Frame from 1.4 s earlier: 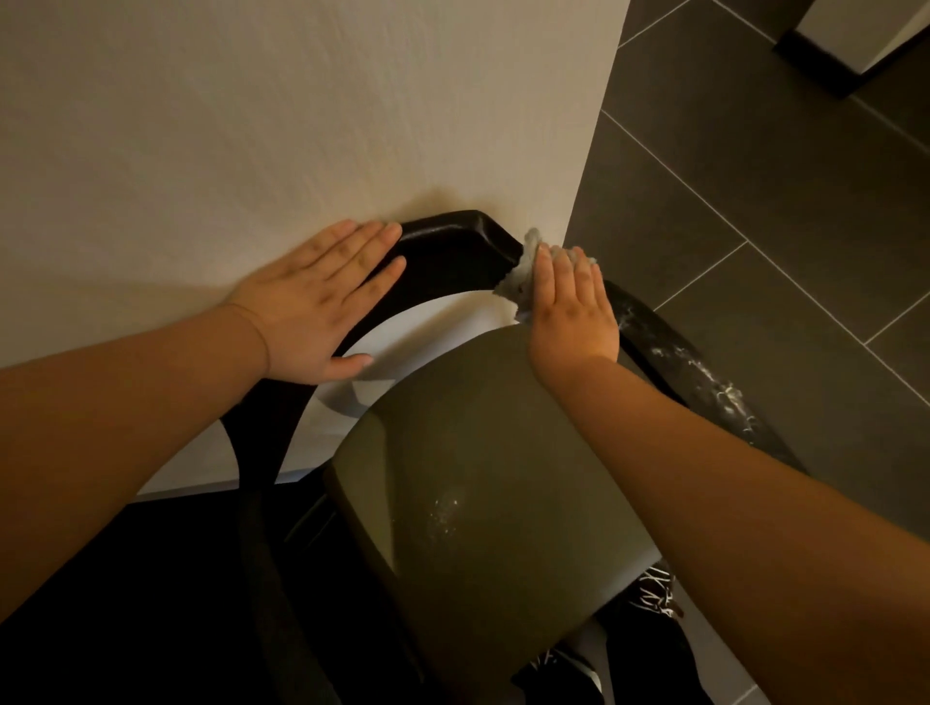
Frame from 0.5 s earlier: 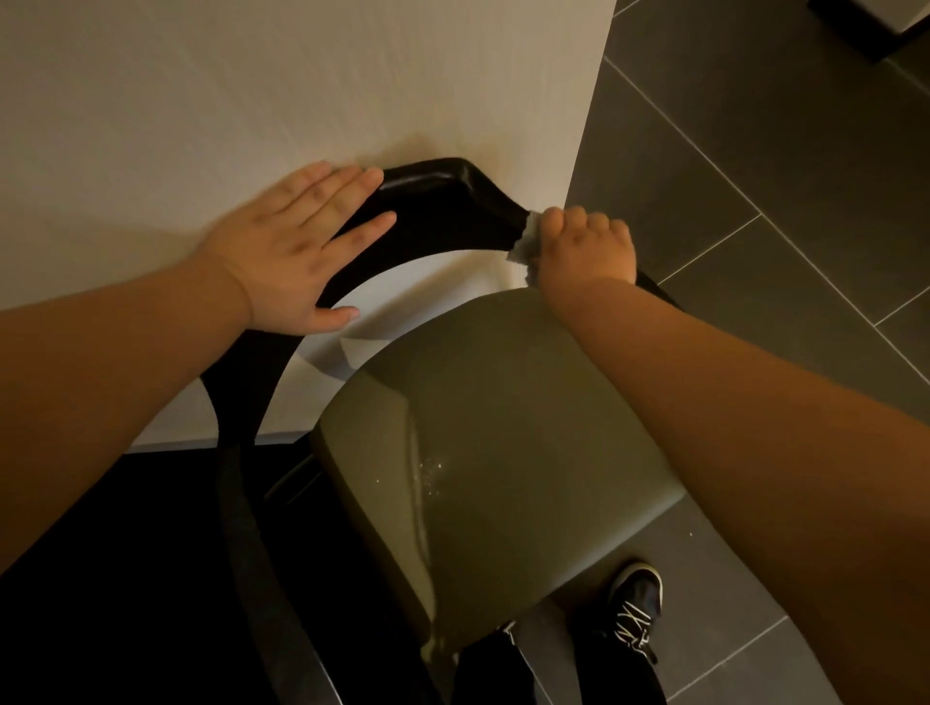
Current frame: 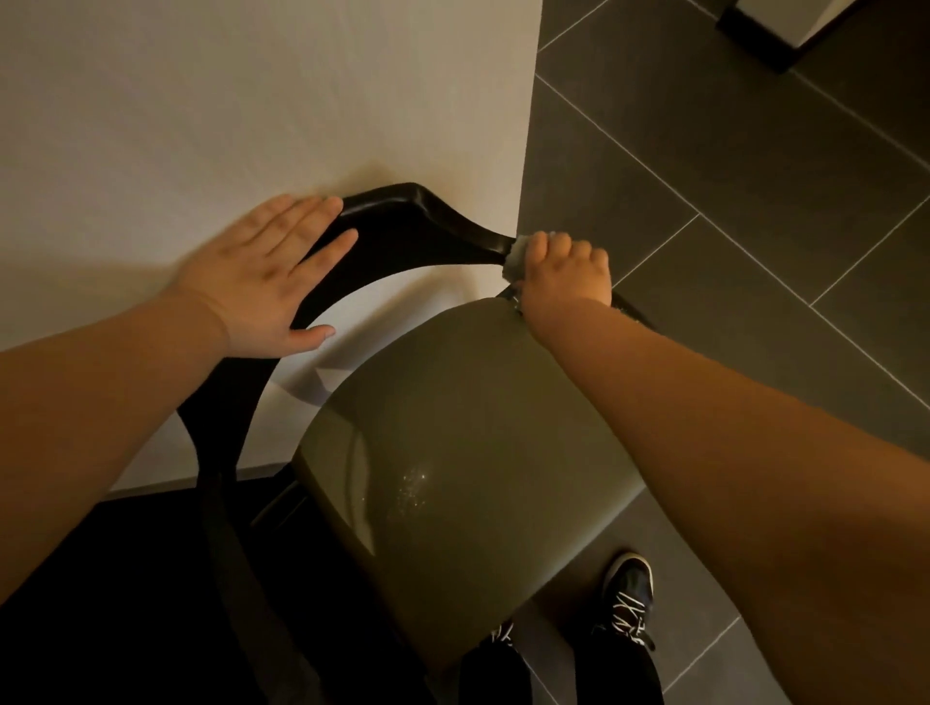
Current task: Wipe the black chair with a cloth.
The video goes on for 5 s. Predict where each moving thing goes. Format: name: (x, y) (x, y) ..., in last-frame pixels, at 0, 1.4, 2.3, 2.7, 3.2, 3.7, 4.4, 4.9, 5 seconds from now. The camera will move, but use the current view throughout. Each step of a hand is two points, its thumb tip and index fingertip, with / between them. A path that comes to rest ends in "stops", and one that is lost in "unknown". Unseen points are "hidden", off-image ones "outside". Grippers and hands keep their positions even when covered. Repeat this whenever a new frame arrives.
gray cleaning cloth: (520, 259) (625, 329) (648, 350) (649, 345) (672, 354) (718, 383) (676, 374) (655, 367) (622, 350)
left hand: (334, 317)/(343, 218) (464, 214)/(436, 214) (639, 288)/(595, 302) (632, 282)/(592, 296) (632, 279)/(593, 294) (632, 276)/(593, 292) (631, 283)/(600, 282) (535, 422)/(530, 366) (482, 449)/(468, 396)
right hand: (525, 287)/(544, 250) (605, 356)/(656, 317) (627, 370)/(675, 346) (634, 354)/(670, 353) (665, 357)/(683, 367) (715, 375)/(719, 403) (658, 384)/(700, 367) (667, 406)/(682, 341) (637, 376)/(642, 310)

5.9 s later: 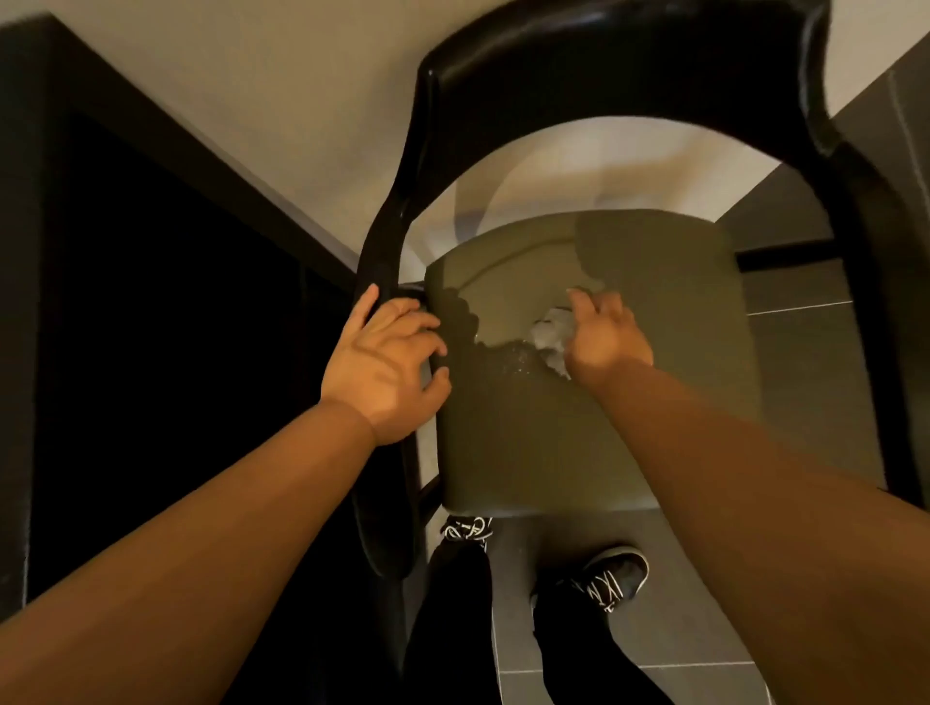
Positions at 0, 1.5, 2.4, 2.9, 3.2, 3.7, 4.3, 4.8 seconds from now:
gray cleaning cloth: (554, 339) (486, 381) (509, 340) (490, 383) (459, 348) (446, 263) (475, 314) (470, 387)
left hand: (447, 370)/(441, 360) (439, 364)/(431, 364) (439, 362)/(429, 367) (439, 360)/(430, 363) (435, 356)/(427, 312) (413, 327)/(373, 255) (412, 327)/(374, 255) (410, 328)/(378, 261)
right hand: (564, 348)/(568, 302) (489, 392)/(481, 371) (526, 360)/(518, 341) (498, 375)/(503, 362) (471, 362)/(468, 343) (463, 265)/(450, 251) (487, 331)/(485, 313) (494, 400)/(479, 373)

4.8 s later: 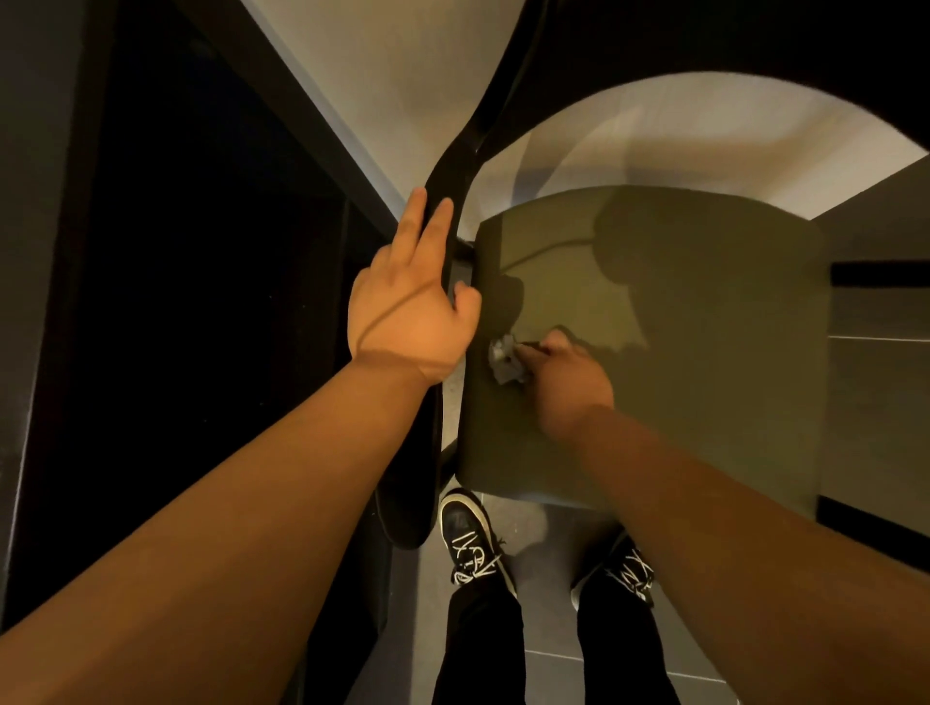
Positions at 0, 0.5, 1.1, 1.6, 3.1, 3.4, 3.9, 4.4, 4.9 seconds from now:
gray cleaning cloth: (507, 359) (600, 344) (634, 343) (603, 337) (555, 279) (679, 218) (729, 225) (748, 247) (749, 325)
left hand: (463, 282)/(441, 200) (456, 277)/(440, 205) (454, 277)/(445, 206) (486, 264)/(465, 180) (554, 309)/(532, 256) (555, 306)/(532, 255) (555, 303)/(530, 255) (558, 304)/(539, 253) (568, 327)/(554, 278)
right hand: (531, 377)/(519, 347) (616, 353)/(623, 346) (659, 362)/(653, 338) (631, 346)/(619, 314) (571, 292)/(560, 271) (704, 234)/(697, 206) (756, 235)/(754, 220) (785, 264)/(777, 232) (770, 337)/(774, 319)

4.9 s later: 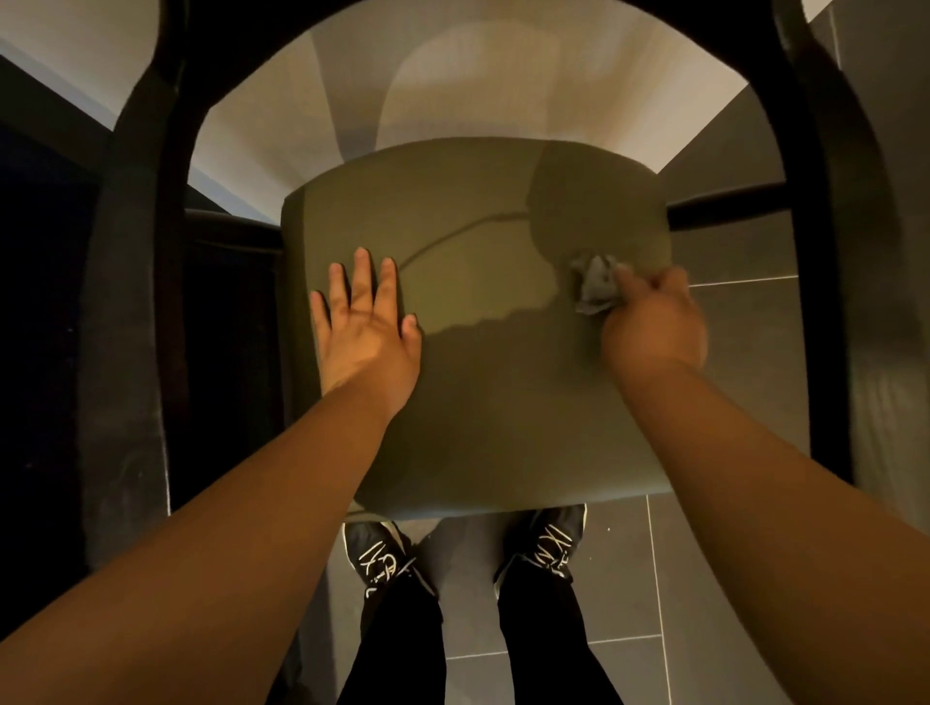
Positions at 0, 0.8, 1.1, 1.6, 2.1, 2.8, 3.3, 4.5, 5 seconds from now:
gray cleaning cloth: (596, 283) (425, 469) (594, 418) (663, 359) (623, 291) (420, 287) (314, 321) outside outside
left hand: (403, 312)/(377, 257) (402, 396)/(394, 339) (413, 420)/(393, 360) (471, 394)/(458, 333) (469, 367)/(454, 305) (393, 425)/(363, 365) (365, 544)/(330, 484) (296, 95)/outside (273, 112)/outside
right hand: (615, 293)/(620, 273) (457, 501)/(437, 457) (621, 450)/(618, 404) (683, 380)/(683, 365) (651, 321)/(648, 284) (440, 310)/(429, 270) (323, 334)/(341, 329) (604, 13)/outside outside

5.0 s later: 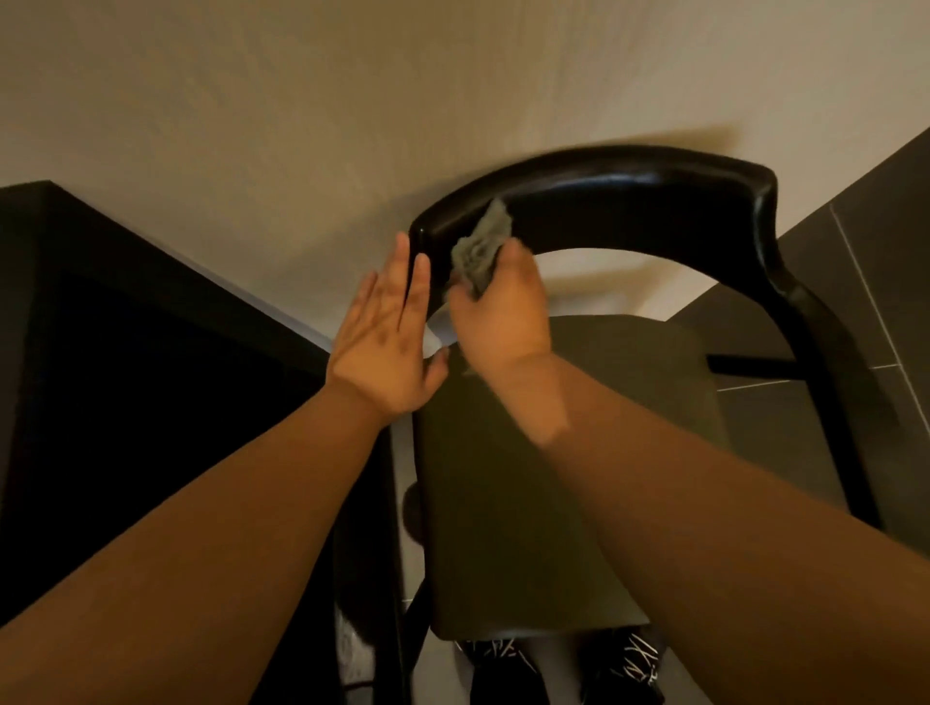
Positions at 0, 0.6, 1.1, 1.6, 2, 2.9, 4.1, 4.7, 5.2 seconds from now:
gray cleaning cloth: (481, 249) (471, 244) (506, 210) (689, 194) (730, 204) (643, 205) hidden hidden hidden
left hand: (447, 351)/(416, 255) (449, 356)/(419, 253) (463, 303)/(433, 207) (515, 243)/(528, 155) (532, 250)/(528, 149) (531, 256)/(527, 155) unknown
right hand: (458, 286)/(483, 253) (498, 264)/(495, 228) (508, 243)/(510, 211) (685, 221)/(696, 207) (731, 233)/(743, 220) (644, 220)/(644, 210) unknown

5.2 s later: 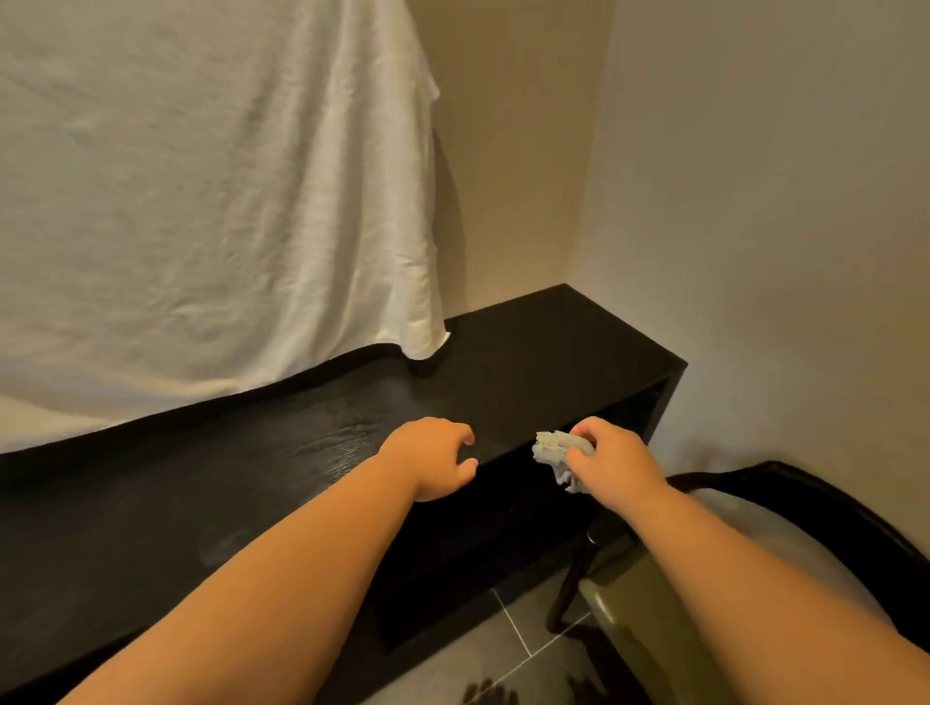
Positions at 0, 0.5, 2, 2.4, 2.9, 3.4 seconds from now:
gray cleaning cloth: (559, 456) (217, 524) outside outside outside outside
left hand: (475, 461)/(470, 441) (135, 573)/(147, 539) outside outside outside outside
right hand: (572, 450)/(568, 448) (233, 515)/(229, 511) outside outside outside outside

